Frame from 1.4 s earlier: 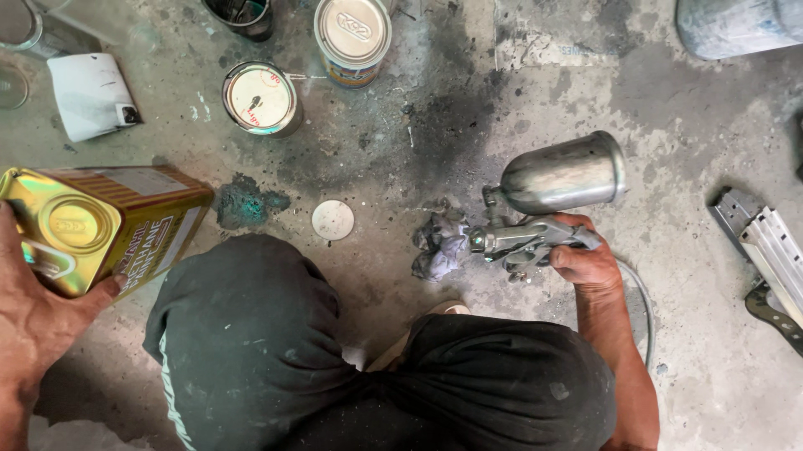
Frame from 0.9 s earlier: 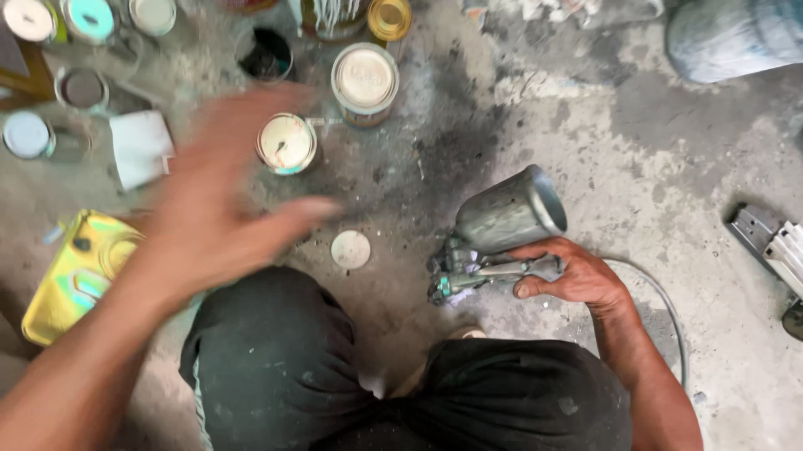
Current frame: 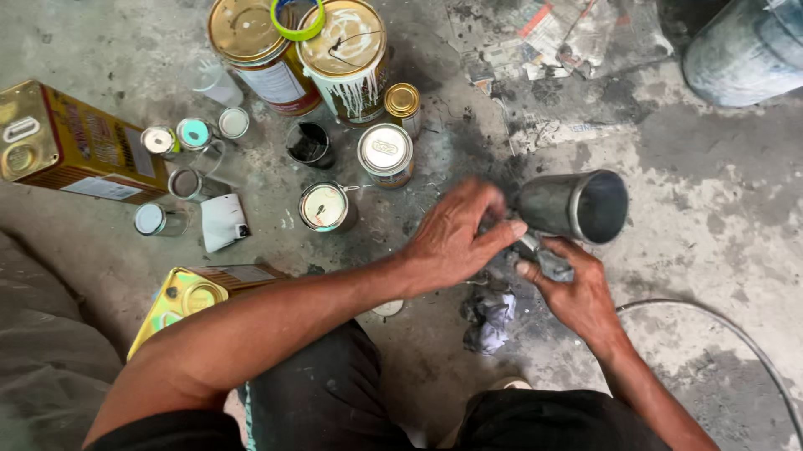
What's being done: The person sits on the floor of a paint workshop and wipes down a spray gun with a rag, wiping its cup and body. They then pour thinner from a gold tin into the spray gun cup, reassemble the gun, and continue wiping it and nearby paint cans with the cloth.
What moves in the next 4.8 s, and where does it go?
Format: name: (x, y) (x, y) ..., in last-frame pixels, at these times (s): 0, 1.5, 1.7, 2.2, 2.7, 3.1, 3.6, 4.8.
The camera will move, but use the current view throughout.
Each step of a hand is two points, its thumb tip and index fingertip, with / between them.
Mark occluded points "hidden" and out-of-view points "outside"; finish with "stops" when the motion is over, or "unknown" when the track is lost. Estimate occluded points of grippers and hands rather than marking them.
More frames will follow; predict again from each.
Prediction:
metal spray gun with cup: (552, 223) (493, 269) (493, 269) (497, 264) (503, 251) (506, 259) (519, 263) (517, 234)
grey wiping rag: (542, 263) (555, 270) (561, 301) (550, 285) (561, 271) (544, 277) (572, 235) (537, 253)
left hand: (522, 226)/(495, 208) (471, 260)/(478, 232) (475, 258)/(481, 230) (483, 253)/(489, 221) (477, 241)/(482, 225) (488, 254)/(486, 228) (496, 261)/(494, 232) (498, 246)/(487, 231)
right hand: (517, 267)/(532, 237) (529, 265)/(522, 243) (531, 302)/(520, 274) (541, 323)/(521, 279) (567, 252)/(550, 237) (522, 277)/(523, 253) (566, 223)/(562, 211) (541, 262)/(543, 249)

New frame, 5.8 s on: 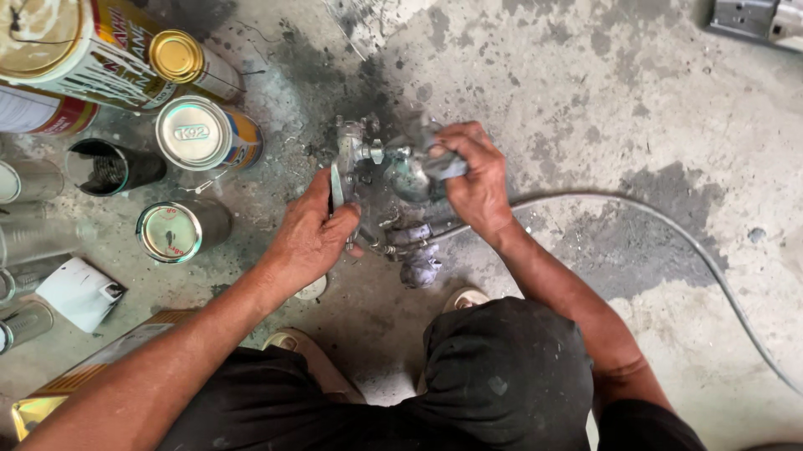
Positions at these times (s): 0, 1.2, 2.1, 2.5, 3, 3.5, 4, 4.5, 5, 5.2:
metal spray gun with cup: (386, 169) (384, 161) (381, 175) (378, 171) (379, 170) (372, 190) (344, 188) (341, 197) (349, 158) (347, 156)
grey wiping rag: (435, 157) (452, 192) (447, 205) (443, 230) (431, 221) (425, 179) (408, 183) (399, 206) (409, 176) (419, 164)
left hand: (349, 206)/(349, 182) (345, 199)/(352, 174) (334, 176)/(340, 158) (342, 172)/(348, 146) (358, 172)/(350, 150) (356, 182)/(361, 162) (347, 182)/(363, 198) (349, 188)/(361, 198) (343, 204)/(356, 189) (338, 199)/(351, 182)
right hand: (436, 155)/(434, 148) (445, 181)/(447, 169) (427, 218)/(425, 184) (423, 236)/(441, 209) (407, 202)/(422, 195) (410, 167)/(391, 142) (394, 201)/(381, 169) (393, 221)/(370, 208) (395, 169)/(387, 148) (407, 157)/(400, 138)

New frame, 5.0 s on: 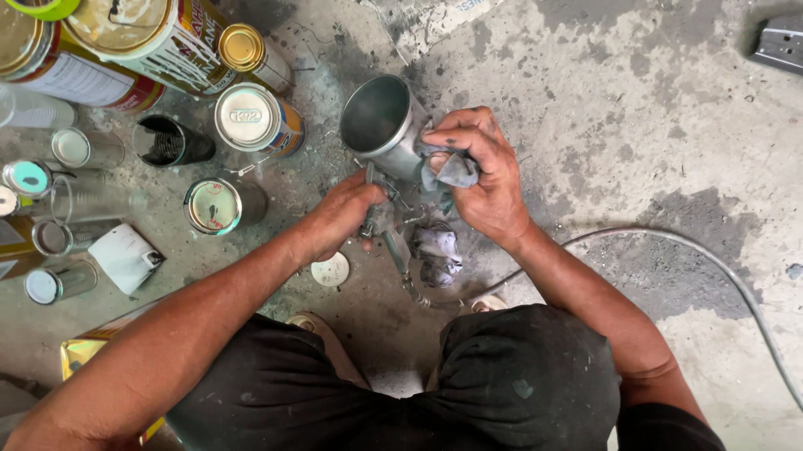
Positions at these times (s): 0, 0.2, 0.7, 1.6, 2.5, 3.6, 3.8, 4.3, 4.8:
metal spray gun with cup: (389, 153) (388, 151) (389, 140) (448, 213) (453, 166) (455, 165) (432, 197) (427, 212) (409, 184)
gold rectangular thinner tin: (100, 341) (100, 341) (100, 341) (100, 341) (100, 341) (153, 354) (156, 352) (163, 343) (131, 338)
grey wiping rag: (448, 170) (458, 162) (416, 210) hidden (429, 230) (436, 232) (425, 247) (415, 255) hidden
left hand: (380, 196)/(392, 184) (376, 190)/(388, 177) (387, 178)/(392, 167) (403, 196)/(418, 195) (398, 169)/(404, 155) (187, 393)/(91, 369) (182, 391)/(88, 363) (189, 388)/(112, 352) (377, 264)/(339, 129)
right hand: (435, 163)/(430, 141) (446, 155)/(442, 135) (406, 257)/(409, 186) (446, 253)/(431, 225) (440, 251)/(430, 222) (449, 237)/(450, 205) (449, 255)/(438, 220) (434, 265)/(421, 231) (422, 245)/(402, 207)

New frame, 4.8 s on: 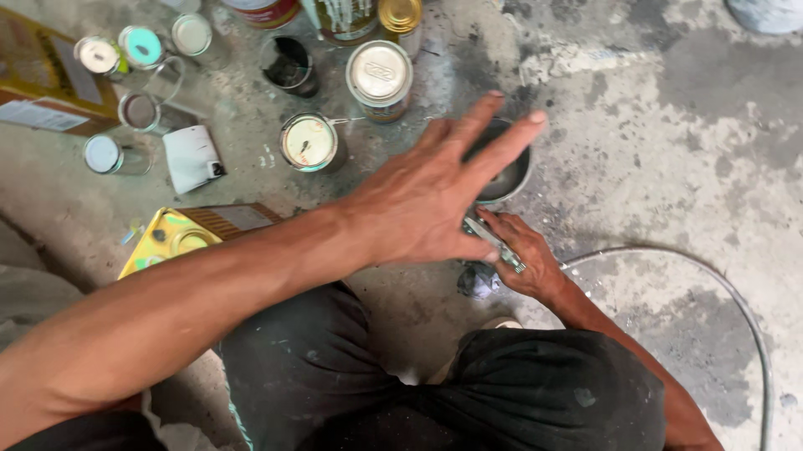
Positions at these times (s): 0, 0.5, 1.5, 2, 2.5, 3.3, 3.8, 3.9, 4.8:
metal spray gun with cup: (496, 194) (522, 218) (539, 259) (527, 209) (536, 220) (480, 202) (419, 195) (411, 191) (413, 200)
gold rectangular thinner tin: (194, 236) (194, 236) (194, 236) (194, 236) (194, 236) (213, 245) (260, 222) (282, 220) (342, 239)
left hand: (481, 253)/(524, 122) (503, 245)/(547, 164) (468, 231)/(490, 235) (510, 182)/(521, 144) (525, 238)/(577, 183) (223, 290)/(164, 226) (249, 275)/(242, 185) (265, 271)/(276, 177) (324, 276)/(373, 199)
right hand: (483, 254)/(482, 212) (474, 262)/(469, 248) (508, 272)/(501, 229) (487, 257)/(483, 223) (486, 256)/(484, 234) (477, 251)/(473, 230) (446, 242)/(431, 213) (444, 240)/(432, 214) (454, 243)/(442, 211)

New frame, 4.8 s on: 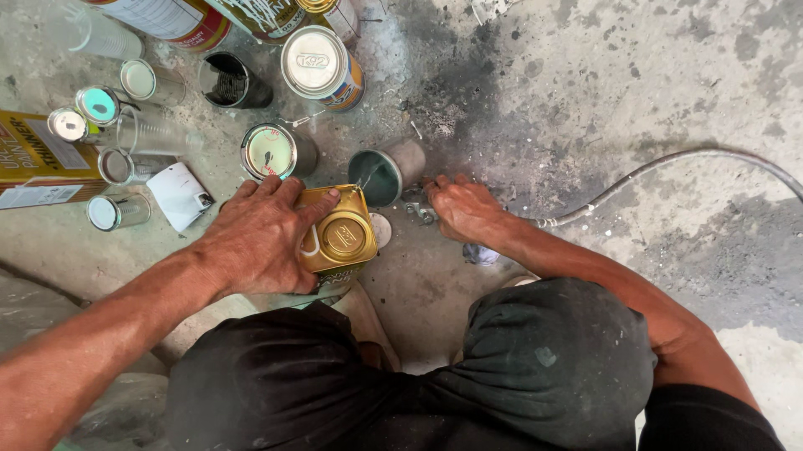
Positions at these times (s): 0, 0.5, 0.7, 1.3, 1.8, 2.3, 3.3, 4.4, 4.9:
metal spray gun with cup: (397, 179) (399, 180) (397, 182) (411, 185) (416, 181) (417, 178) (434, 188) (472, 128) (474, 82)
gold rectangular thinner tin: (320, 241) (313, 244) (312, 245) (307, 246) (312, 245) (312, 248) (265, 231) (161, 277) (161, 277)
left hand: (307, 283)/(338, 193) (297, 280)/(336, 193) (298, 282)/(335, 196) (309, 280)/(339, 198) (314, 275)/(338, 193) (312, 280)/(336, 203) (278, 279)/(246, 197) (293, 205)/(260, 160) (422, 146)/(410, 129)
right hand: (450, 213)/(430, 182) (450, 211)/(431, 182) (452, 215)/(430, 184) (456, 218)/(437, 191) (456, 218)/(436, 188) (455, 220)/(438, 190) (449, 236)/(430, 211) (473, 206)/(454, 177) (473, 182)/(458, 162)

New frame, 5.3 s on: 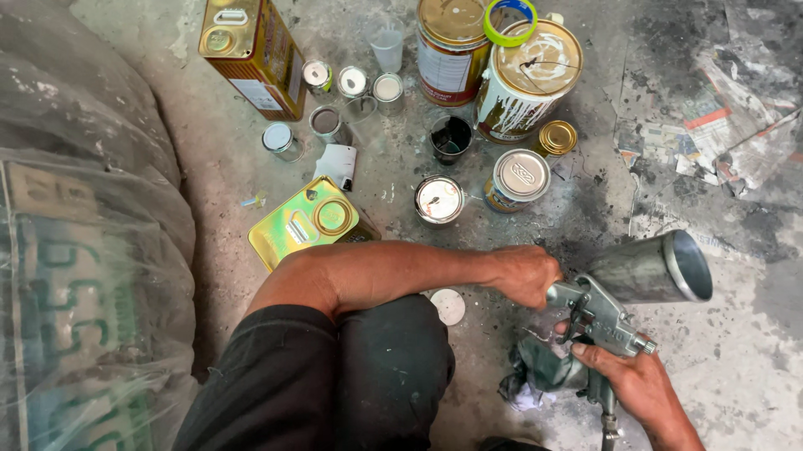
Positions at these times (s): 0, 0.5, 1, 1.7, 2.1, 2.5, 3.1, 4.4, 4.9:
metal spray gun with cup: (621, 288) (604, 295) (637, 294) (636, 291) (633, 293) stops
left hand: (537, 304)/(544, 294) (522, 335)/(526, 324) (563, 275)/(547, 307) (566, 267)/(564, 285) (564, 268)/(564, 287) (564, 263)/(554, 290) (559, 267)/(562, 282) (561, 270)/(568, 281) (567, 194)/(557, 216)
right hand: (578, 347)/(567, 327) (571, 366)/(562, 346) (587, 360)/(578, 332) (585, 353)/(577, 328) (581, 353)/(574, 330) (580, 354)/(573, 330) (578, 355)/(575, 337) (577, 353)/(579, 337) (573, 350)/(576, 319)

